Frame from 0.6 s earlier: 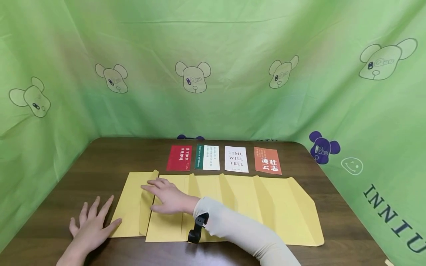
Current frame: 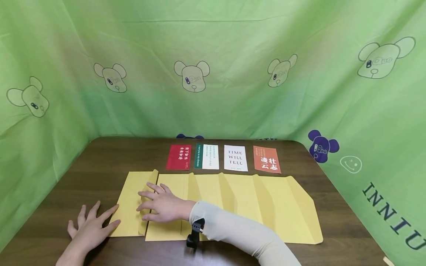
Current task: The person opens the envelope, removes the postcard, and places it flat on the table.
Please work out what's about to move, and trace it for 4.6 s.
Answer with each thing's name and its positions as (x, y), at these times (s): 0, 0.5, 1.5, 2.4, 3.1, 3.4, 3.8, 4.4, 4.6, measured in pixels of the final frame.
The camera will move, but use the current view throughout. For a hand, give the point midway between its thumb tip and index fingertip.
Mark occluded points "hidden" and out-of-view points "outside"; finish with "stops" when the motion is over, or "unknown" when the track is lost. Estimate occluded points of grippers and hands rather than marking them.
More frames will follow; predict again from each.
right hand: (152, 215) (161, 212) (166, 211) (162, 209) (160, 209) (160, 209) (161, 210) (166, 209) (167, 209)

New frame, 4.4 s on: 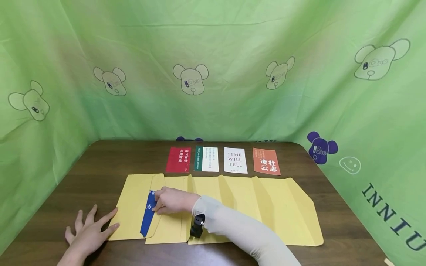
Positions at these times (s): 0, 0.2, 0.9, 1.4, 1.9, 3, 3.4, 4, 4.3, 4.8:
blue postcard with white text: (148, 213) (148, 213) (148, 212) (148, 213) (149, 212) (148, 211) (150, 209) (160, 207) (166, 207) (165, 201)
right hand: (166, 212) (167, 212) (166, 211) (167, 202) (167, 201) (165, 196) (167, 194) (178, 189) (184, 188) (183, 183)

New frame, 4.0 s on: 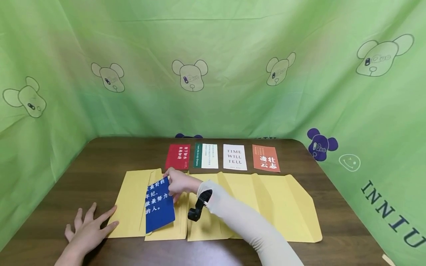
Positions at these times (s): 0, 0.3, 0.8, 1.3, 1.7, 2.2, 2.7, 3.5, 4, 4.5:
blue postcard with white text: (159, 205) (165, 205) (164, 199) (154, 184) (149, 178) (150, 171) (147, 165) (157, 160) (145, 165) (150, 159)
right hand: (177, 186) (183, 186) (182, 180) (175, 167) (167, 166) (171, 163) (170, 166) (172, 164) (172, 166) (167, 161)

